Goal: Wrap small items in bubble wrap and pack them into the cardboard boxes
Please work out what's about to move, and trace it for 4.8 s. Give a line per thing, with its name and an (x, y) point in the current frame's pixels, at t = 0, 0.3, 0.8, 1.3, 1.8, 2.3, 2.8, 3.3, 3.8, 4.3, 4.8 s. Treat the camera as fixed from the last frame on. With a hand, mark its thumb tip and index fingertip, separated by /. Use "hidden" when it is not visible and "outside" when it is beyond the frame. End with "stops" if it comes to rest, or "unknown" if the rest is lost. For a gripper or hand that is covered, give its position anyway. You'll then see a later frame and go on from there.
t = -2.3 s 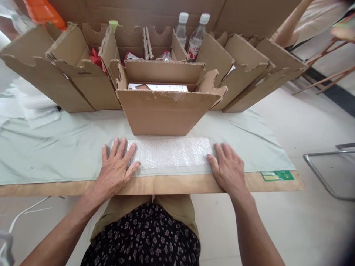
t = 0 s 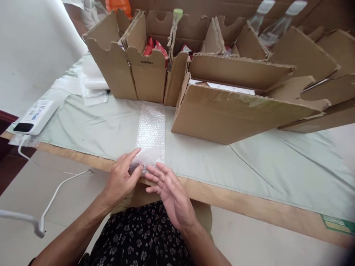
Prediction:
bubble wrap strip: (151, 139) (150, 141) (149, 141) (150, 145) (150, 145) (150, 151) (150, 158) (151, 149) (165, 172) outside (267, 101)
left hand: (140, 164)/(140, 150) (141, 160)/(139, 140) (145, 169)/(140, 145) (139, 162)/(144, 157) (139, 166)/(144, 159) (141, 167)/(146, 157) (144, 166)/(147, 157) (132, 156)/(127, 143) (166, 177)/(167, 156) (223, 117)/(242, 70) (217, 120)/(231, 103)
right hand: (165, 172)/(155, 162) (167, 181)/(161, 174) (160, 173)/(152, 167) (159, 167)/(157, 158) (159, 168)/(154, 160) (161, 166)/(155, 157) (156, 164)/(153, 155) (159, 154)/(155, 145) (183, 183)/(172, 161) outside (275, 101)/(274, 103)

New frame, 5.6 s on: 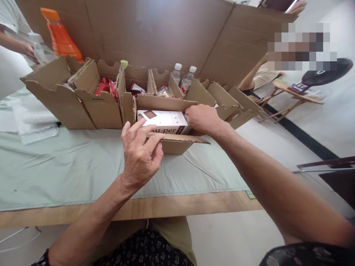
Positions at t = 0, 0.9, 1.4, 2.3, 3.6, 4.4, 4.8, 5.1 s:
bubble wrap strip: hidden (243, 146) (308, 136) hidden hidden hidden hidden hidden
cardboard box with white carton: (166, 129) (212, 145) (246, 137) (215, 156) (204, 132) (193, 112) (191, 109) (191, 109)
left hand: (157, 143)/(164, 136) (179, 170)/(166, 132) (197, 164)/(184, 123) (178, 147)/(179, 125) (186, 175)/(184, 144) (180, 170)/(181, 149) (179, 171)/(182, 155) (179, 171)/(183, 158)
right hand: (187, 115)/(187, 118) (238, 168)/(236, 153) (283, 162)/(283, 141) (216, 190)/(246, 175) (195, 164)/(217, 151) (182, 146)/(188, 132) (184, 144)/(187, 131) (194, 137)/(195, 129)

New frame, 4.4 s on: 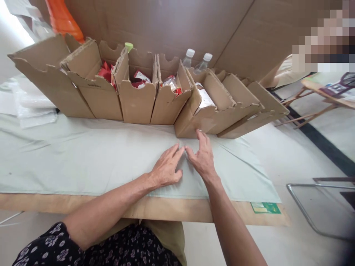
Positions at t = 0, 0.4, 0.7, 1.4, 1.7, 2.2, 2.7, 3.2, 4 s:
cardboard box with white carton: (203, 107) (201, 103) (201, 103) (204, 103) (203, 102) (203, 103) (202, 104) (201, 102) (200, 82)
left hand: (180, 171)/(183, 147) (179, 171)/(185, 154) (179, 171)/(184, 158) (178, 171)/(183, 162) stops
right hand: (186, 145)/(194, 130) (188, 142)/(193, 129) (200, 135)/(202, 127) (198, 127)/(219, 118) (196, 124)/(212, 120) (196, 126)/(208, 123) (203, 124)/(205, 127) (203, 124)/(205, 127) (206, 125)/(203, 131)

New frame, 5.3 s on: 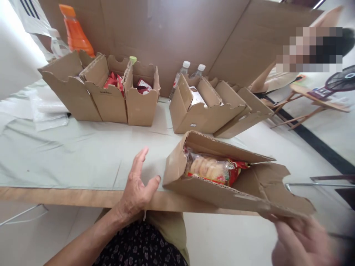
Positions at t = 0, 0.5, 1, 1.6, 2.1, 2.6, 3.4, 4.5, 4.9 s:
cardboard box with cracker packet: (227, 177) (201, 133) (187, 124) (180, 124) stops
bubble wrap strip: hidden hidden hidden (34, 88) (34, 88) (98, 158) (146, 165) (169, 170) (172, 169)
left hand: (155, 175)/(148, 149) (166, 147)/(166, 126) (146, 150)/(141, 129) (135, 173)/(138, 161) unknown
right hand: (272, 212)/(285, 196) (213, 149)/(219, 145) (194, 154)/(197, 155) (78, 130)/(75, 132) (47, 108)/(46, 111) (124, 162)/(115, 159) (160, 181)/(158, 171) (184, 173)/(184, 156) (205, 178)/(209, 163)

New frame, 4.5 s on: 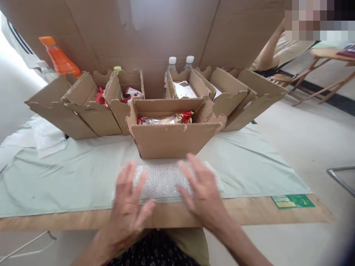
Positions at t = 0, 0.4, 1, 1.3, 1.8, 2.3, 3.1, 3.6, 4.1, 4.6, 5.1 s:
bubble wrap strip: (165, 182) (169, 180) (169, 180) (163, 183) (177, 216) (131, 214) (115, 182) (118, 179) stops
left hand: (146, 193)/(143, 168) (149, 191)/(151, 171) (130, 192)/(127, 171) (139, 202)/(144, 185) (142, 214)/(145, 190) (105, 160)/(110, 152) (111, 212)/(121, 203) (112, 205)/(109, 185) (115, 212)/(120, 206) (116, 208)/(118, 199) (118, 201)/(117, 191)
right hand: (184, 182)/(181, 163) (212, 183)/(215, 165) (216, 194)/(217, 179) (207, 187)/(209, 188) (216, 258)/(201, 253) outside/(161, 265) (123, 237)/(121, 221) (142, 210)/(129, 206) (135, 205)/(127, 201) (134, 203)/(127, 200) (135, 198)/(128, 193)

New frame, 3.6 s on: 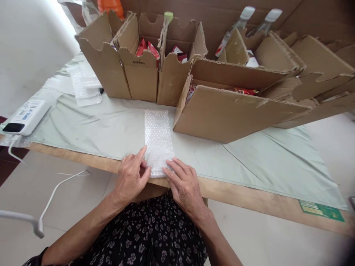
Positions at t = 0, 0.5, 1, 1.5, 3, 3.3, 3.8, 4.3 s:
cardboard box with cracker packet: (230, 103) (230, 103) (230, 103) (230, 103) (230, 103) (230, 103) (229, 112) (229, 111)
bubble wrap strip: (159, 144) (161, 146) (161, 145) (159, 145) (180, 168) (221, 176) hidden hidden
left hand: (147, 164)/(149, 146) (151, 170)/(156, 167) (153, 168)/(155, 161) (154, 162)/(154, 154) (172, 172)/(176, 161) (203, 154)/(211, 119) (191, 129)/(203, 124) (195, 125)/(204, 122)
right hand: (172, 176)/(161, 169) (170, 170)/(162, 165) (168, 168)/(162, 164) (169, 165)/(162, 159) (182, 179)/(183, 153) (219, 171)/(215, 165) unknown

